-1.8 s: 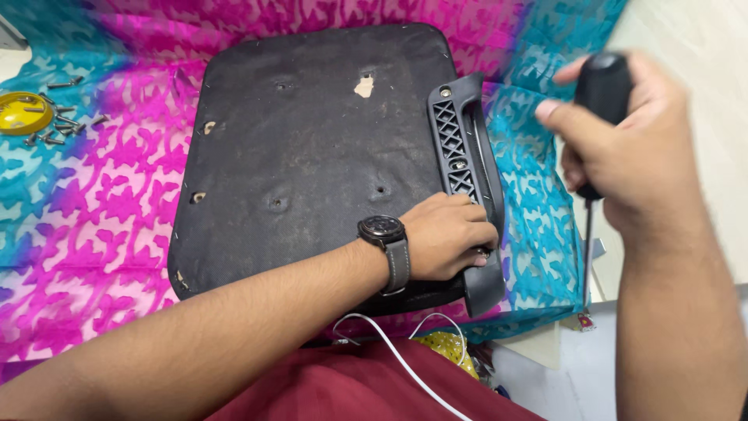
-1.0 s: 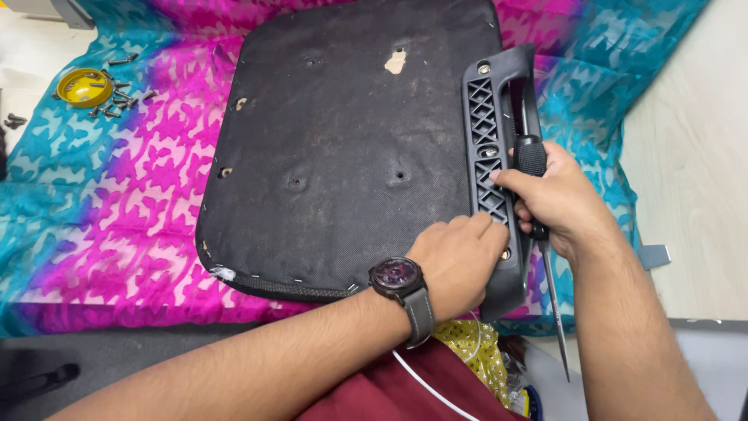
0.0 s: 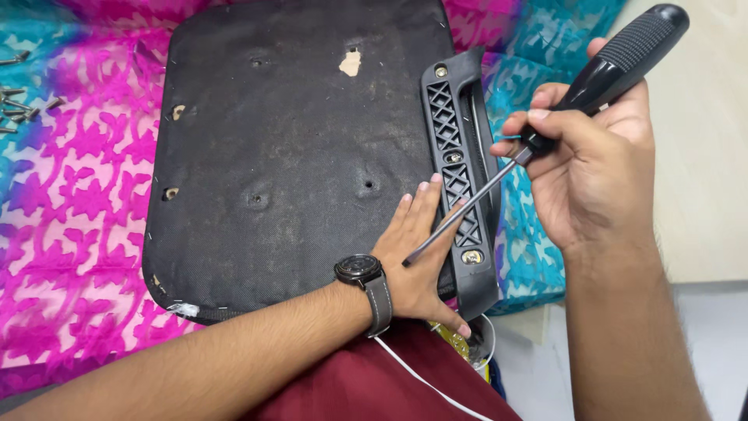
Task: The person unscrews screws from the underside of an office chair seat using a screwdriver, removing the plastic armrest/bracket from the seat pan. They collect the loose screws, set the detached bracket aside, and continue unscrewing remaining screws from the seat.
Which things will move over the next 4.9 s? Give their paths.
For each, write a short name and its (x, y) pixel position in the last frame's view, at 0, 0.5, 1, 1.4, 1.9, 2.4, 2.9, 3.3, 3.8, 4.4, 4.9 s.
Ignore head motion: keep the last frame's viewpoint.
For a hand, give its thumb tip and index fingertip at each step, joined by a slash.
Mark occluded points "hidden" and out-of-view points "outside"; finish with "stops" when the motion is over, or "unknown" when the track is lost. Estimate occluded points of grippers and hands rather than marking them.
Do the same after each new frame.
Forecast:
black-handled screwdriver: (549, 131) (599, 82) (555, 140) (547, 124) (727, 179) (702, 145) (624, 120) (617, 160) (618, 153) (588, 132) (523, 131)
left hand: (468, 335)/(459, 198) (480, 306)/(465, 191) (408, 203)/(394, 195) (457, 270)/(467, 180) (453, 244)/(435, 176) (452, 238)/(432, 175) (468, 309)/(446, 197) (476, 322)/(460, 200) (484, 325)/(465, 199) (498, 254)/(490, 216) (497, 215)/(486, 213)
right hand: (552, 108)/(599, 46) (613, 41)/(626, 10) (538, 96)/(544, 79) (546, 79)/(543, 76) (719, 28)/(688, 54) outside/(721, 39) (664, 71)/(649, 76) (638, 132)/(634, 105) (616, 161)/(611, 140) (562, 148)/(560, 159) (553, 77)/(576, 60)

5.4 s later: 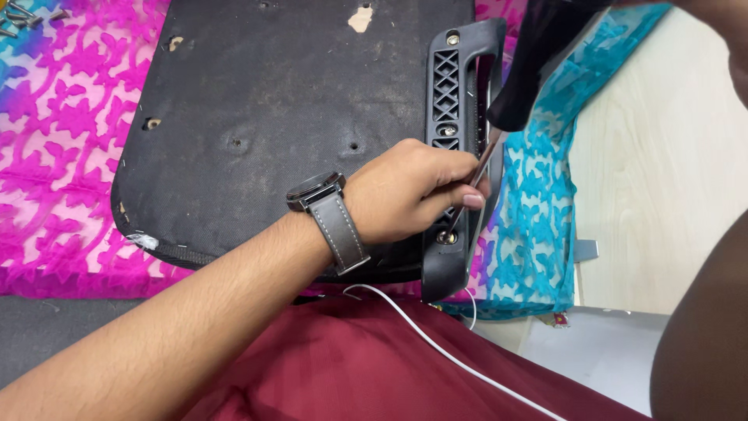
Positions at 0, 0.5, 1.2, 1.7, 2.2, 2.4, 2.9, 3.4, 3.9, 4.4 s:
black-handled screwdriver: (517, 99) (521, 97) (533, 93) (537, 103) (548, 102) (560, 109) (571, 108) (557, 100) (537, 85) (548, 93)
left hand: (483, 196)/(472, 194) (475, 181)/(488, 190) (472, 192)/(474, 201) (476, 204)/(461, 196) (480, 207)/(470, 194) (481, 218)/(462, 201) (487, 217)/(462, 202) (488, 219)/(459, 201) (490, 221)/(463, 200) (491, 220)/(467, 200)
right hand: (569, 19)/(554, 21) (578, 20)/(547, 18) (579, 10)/(596, 6) (568, 14)/outside (582, 14)/outside (616, 66)/outside (618, 58)/outside (595, 36)/outside (590, 62)/outside (557, 66)/outside

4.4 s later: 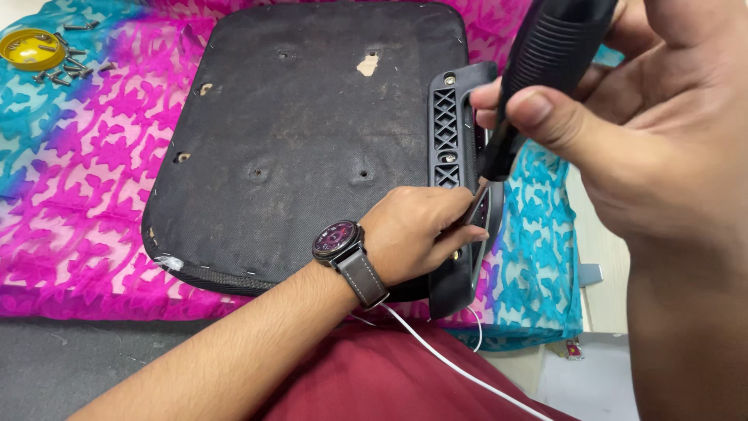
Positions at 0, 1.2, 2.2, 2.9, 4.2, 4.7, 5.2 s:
black-handled screwdriver: (514, 123) (650, 132) (495, 267) (493, 269) (498, 269) (498, 271) (506, 266)
black chair seat with armrest: (316, 140) (316, 140) (323, 147) (325, 150) (338, 144) (354, 134) (352, 147)
small metal screw: (455, 254) (458, 255) (457, 260) (464, 259) hidden (473, 261) (479, 257)
left hand: (483, 235)/(461, 218) (464, 259)/(458, 237) (450, 259)/(448, 251) (464, 265)/(461, 247) (448, 262)/(474, 261) (460, 275)/(465, 257) (457, 261)/(472, 251)
right hand: (519, 103)/outside (688, 10)/(663, 74) (464, 220)/(463, 229) (467, 215)/(472, 226) (476, 215)/(468, 226) (472, 216)/(476, 228) (479, 210)/(481, 224)

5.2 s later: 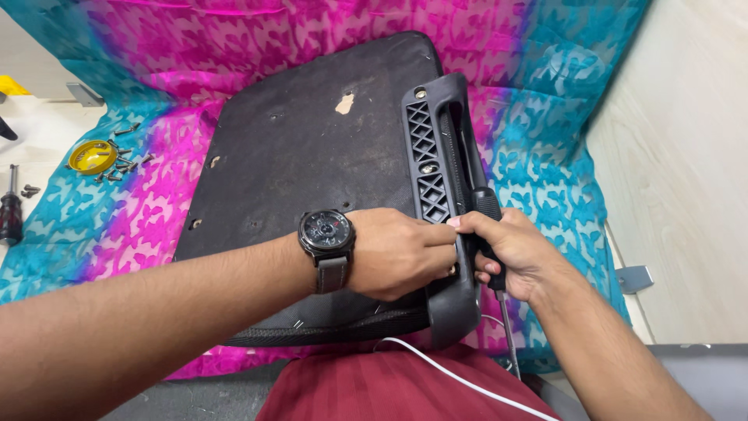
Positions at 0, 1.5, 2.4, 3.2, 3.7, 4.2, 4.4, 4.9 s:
black-handled screwdriver: (497, 275) (496, 269) (496, 271) (268, 156) (176, 175) (221, 119) (332, 72) (565, 74)
black chair seat with armrest: (316, 187) (310, 181) (312, 182) (280, 171) stops
small metal screw: (452, 269) hidden (444, 230) (260, 198) hidden hidden hidden hidden
left hand: (431, 277)/(446, 264) (459, 272)/(436, 265) (440, 226)/(418, 252) (249, 189)/(251, 190) (201, 201)/(201, 203) (232, 182)/(220, 185) (334, 210)/(326, 211) (437, 197)/(383, 124)
right hand: (456, 221)/(463, 235) (455, 222)/(466, 232) (453, 224)/(457, 235) (277, 183)/(289, 161) (181, 202)/(191, 193) (190, 128)/(202, 120) (319, 28)/(329, 42) outside/(570, 46)

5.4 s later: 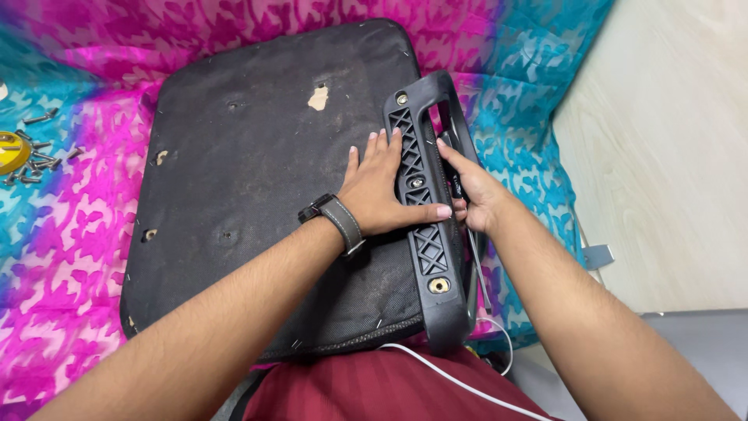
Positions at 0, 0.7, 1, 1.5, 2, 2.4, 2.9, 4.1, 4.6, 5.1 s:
black-handled screwdriver: (462, 205) (472, 190) (525, 71) (483, 85) (485, 46) (456, 59) (431, 52) (450, 88) (462, 76) (479, 69)
black chair seat with armrest: (286, 187) (272, 191) (279, 190) stops
right hand: (441, 143)/(434, 174) (438, 141)/(446, 165) outside/(556, 21) outside/(506, 42) (470, 21)/(503, 59) (440, 39)/(476, 61) (404, 84)/(435, 85) outside/(483, 55) outside/(529, 3) outside/(527, 2)

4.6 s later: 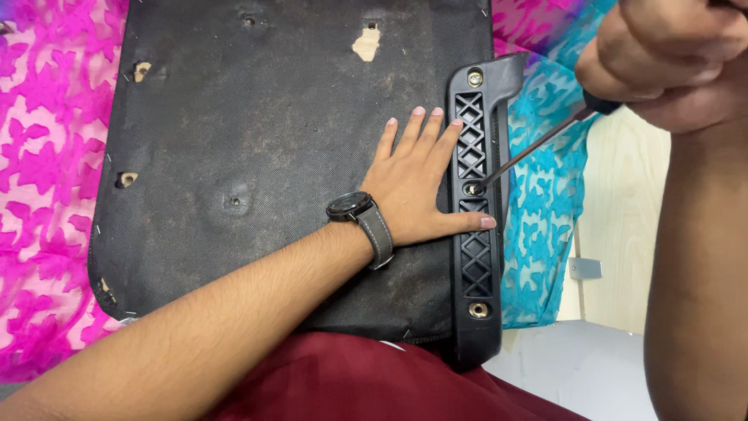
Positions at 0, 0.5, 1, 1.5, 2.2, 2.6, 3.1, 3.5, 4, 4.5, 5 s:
black-handled screwdriver: (598, 103) (623, 102) (658, 128) (613, 78) (634, 121) (675, 70) (684, 83) (669, 75) (628, 58) (628, 53) (648, 69)
left hand: (488, 227)/(450, 117) (487, 225)/(447, 119) (481, 232)/(456, 124) (516, 158)/(518, 152) (456, 159)/(456, 106) (502, 178)/(508, 172) (436, 165)/(445, 115) (514, 183)/(528, 160) (525, 180)/(514, 166) (514, 168)/(511, 160) (519, 184)/(504, 159)
right hand: outside/(744, 49) outside/(746, 47) outside outside/(716, 62) outside outside/(697, 70) outside/(656, 119) outside/(690, 70) outside/(666, 62) outside/(689, 75) outside/(699, 53)

